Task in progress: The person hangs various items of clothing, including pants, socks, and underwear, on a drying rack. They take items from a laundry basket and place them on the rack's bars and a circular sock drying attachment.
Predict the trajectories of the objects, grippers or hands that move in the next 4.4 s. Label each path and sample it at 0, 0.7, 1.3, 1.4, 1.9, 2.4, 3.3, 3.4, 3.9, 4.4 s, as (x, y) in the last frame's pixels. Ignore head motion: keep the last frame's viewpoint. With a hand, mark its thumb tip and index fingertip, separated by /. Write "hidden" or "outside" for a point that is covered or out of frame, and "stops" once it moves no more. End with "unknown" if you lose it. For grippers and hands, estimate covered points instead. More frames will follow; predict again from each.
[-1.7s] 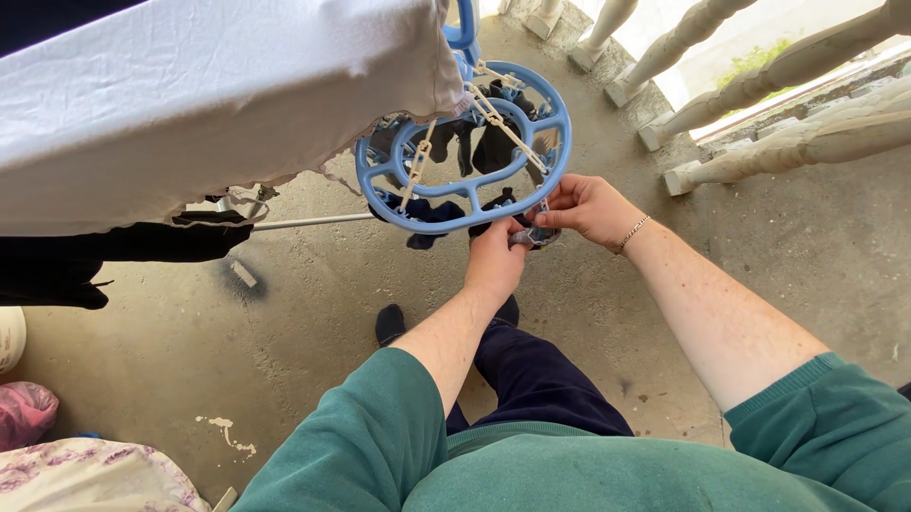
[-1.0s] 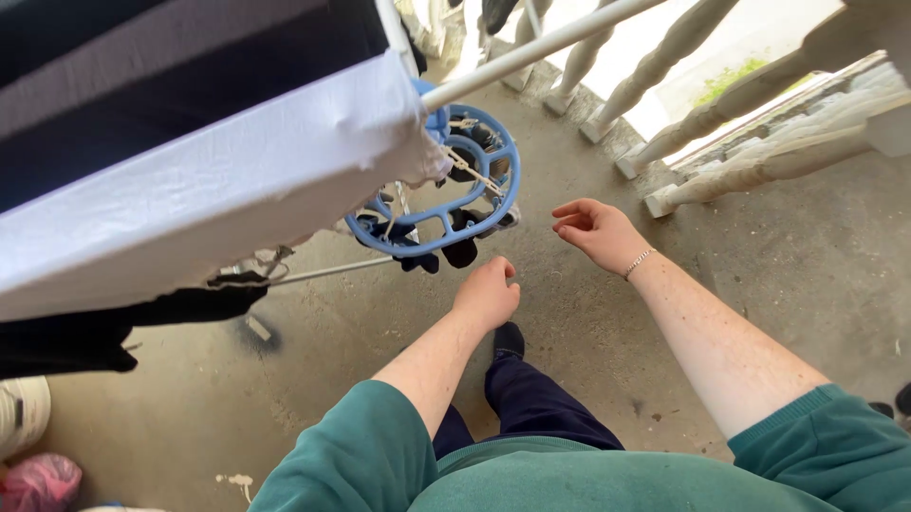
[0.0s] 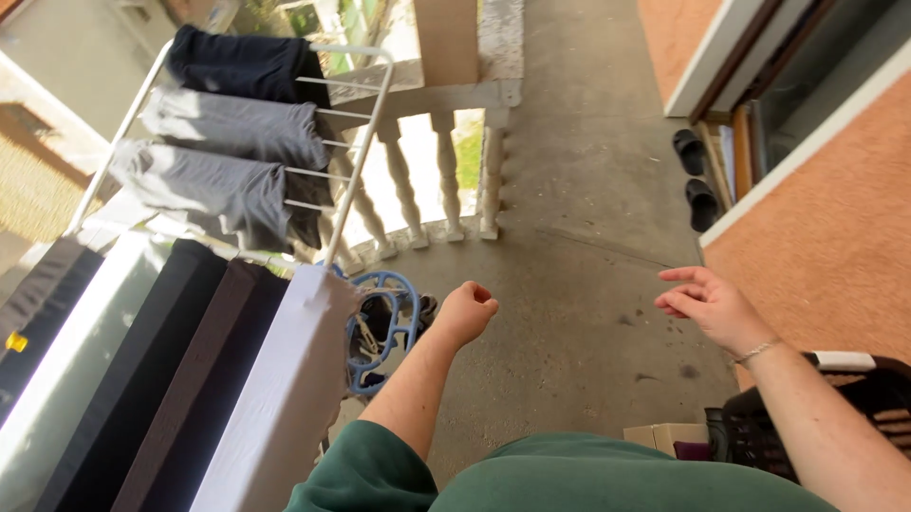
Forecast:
blue circular sock hanger: (379, 331) (379, 331) (379, 331) (379, 331) (379, 331) (379, 331) (379, 331) (374, 314) (365, 310) (366, 312)
light gray sock with yellow mark: hidden outside outside outside outside (727, 353) (443, 361) (442, 365) (423, 367) (404, 368)
left hand: (492, 302)/(488, 301) (759, 342)/(753, 343) (858, 418)/(844, 413) (855, 419)/(840, 413) (841, 406)/(823, 399) (707, 305)/(698, 307) (448, 361)/(443, 362) (450, 363)/(445, 363) (457, 350)/(455, 350) (431, 354)/(414, 350)
right hand: (667, 295)/(660, 279) outside outside outside outside (757, 322)/(769, 358) (418, 336)/(411, 325) (399, 349)/(394, 323) (383, 348)/(381, 338) (389, 342)/(391, 328)

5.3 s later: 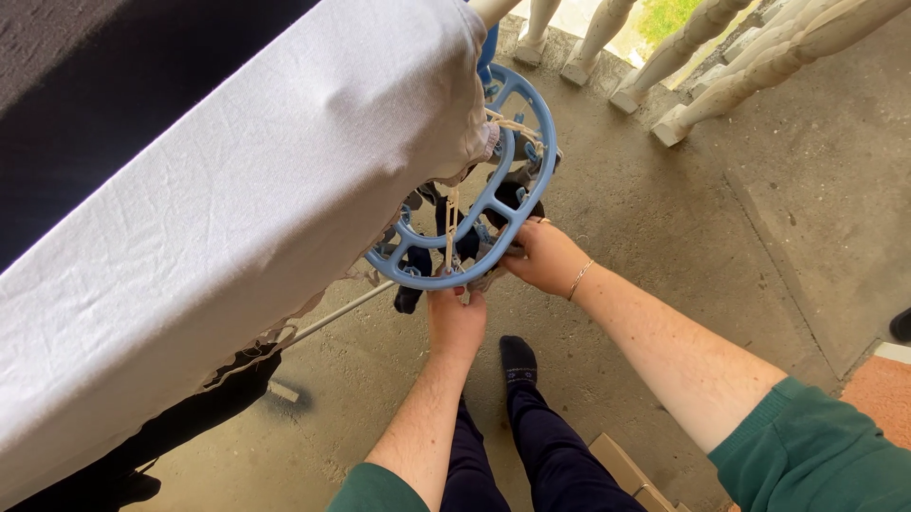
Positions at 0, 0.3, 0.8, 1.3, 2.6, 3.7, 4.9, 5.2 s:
blue circular sock hanger: (463, 182) (464, 177) (487, 204) stops
light gray sock with yellow mark: (477, 282) (487, 243) (487, 243) (487, 243) (487, 243) (487, 243) hidden hidden
left hand: (476, 299)/(454, 272) (469, 306)/(463, 309) (541, 363)/(534, 364) (651, 444)/(629, 407) outside outside outside unknown
right hand: (499, 261)/(498, 245) (516, 246)/(523, 237) (652, 306)/(647, 283) outside outside outside unknown

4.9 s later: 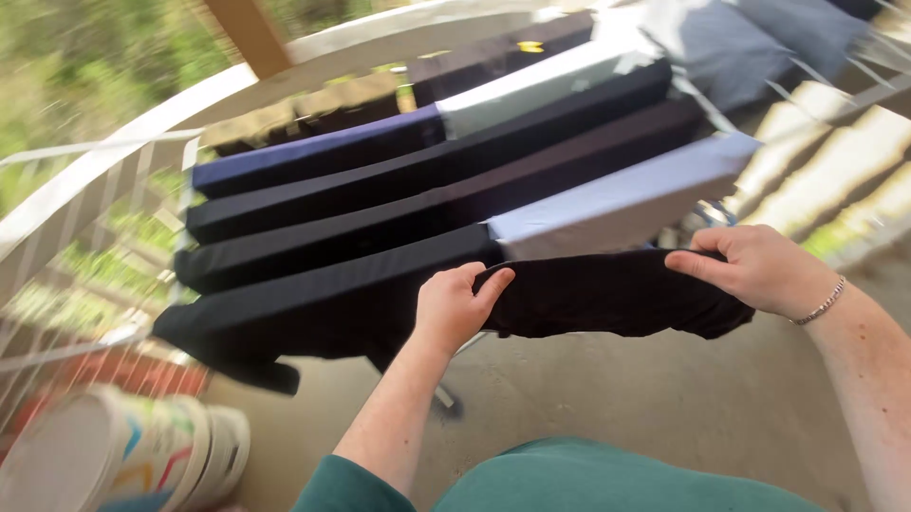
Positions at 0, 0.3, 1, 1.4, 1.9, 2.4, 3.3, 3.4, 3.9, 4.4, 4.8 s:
black underwear: (605, 294) (463, 306) (11, 385) (45, 293) (66, 255) (37, 264) (73, 271) (80, 271) (70, 281) stops
left hand: (509, 272)/(471, 299) (366, 296)/(347, 338) outside outside (99, 276)/(69, 260) (58, 290)/(58, 305) (69, 194)/(110, 222) (86, 193)/(126, 219) (120, 226)/(121, 209) (128, 208)/(124, 204) (254, 201)/(259, 195)
right hand: (670, 257)/(725, 276) (552, 269)/(564, 270) (155, 309)/(171, 311) (116, 214)/(133, 211) (110, 261)/(124, 250) (71, 317)/(82, 319) (71, 340)/(68, 326) (73, 340)/(71, 326) (75, 339)/(71, 325) (167, 276)/(164, 260) (335, 283)/(336, 260)

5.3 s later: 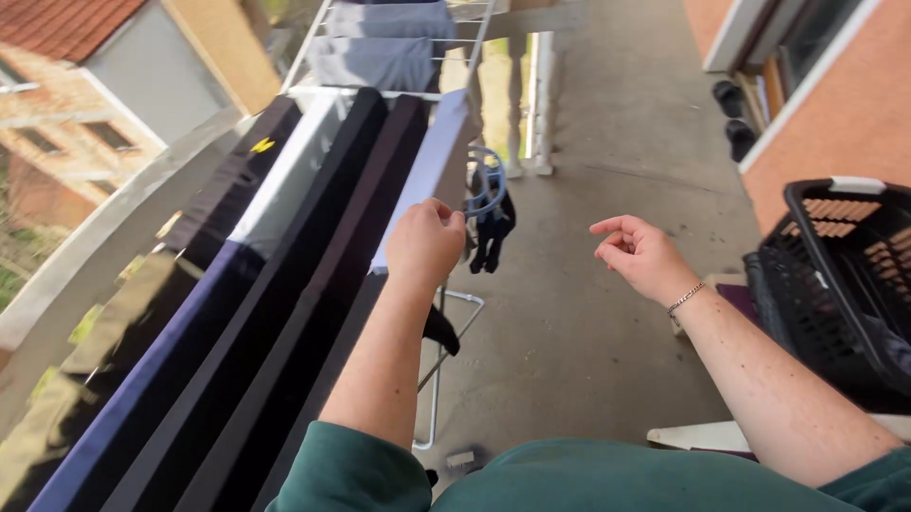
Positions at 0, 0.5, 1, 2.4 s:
blue underwear: hidden (896, 337) (896, 337) (896, 198)
left hand: (459, 218)/(449, 224) (608, 117)/(613, 118) (768, 134)/(764, 138) (895, 154)/(883, 140)
right hand: (607, 252)/(595, 231) (726, 212)/(727, 195) outside outside/(910, 180)

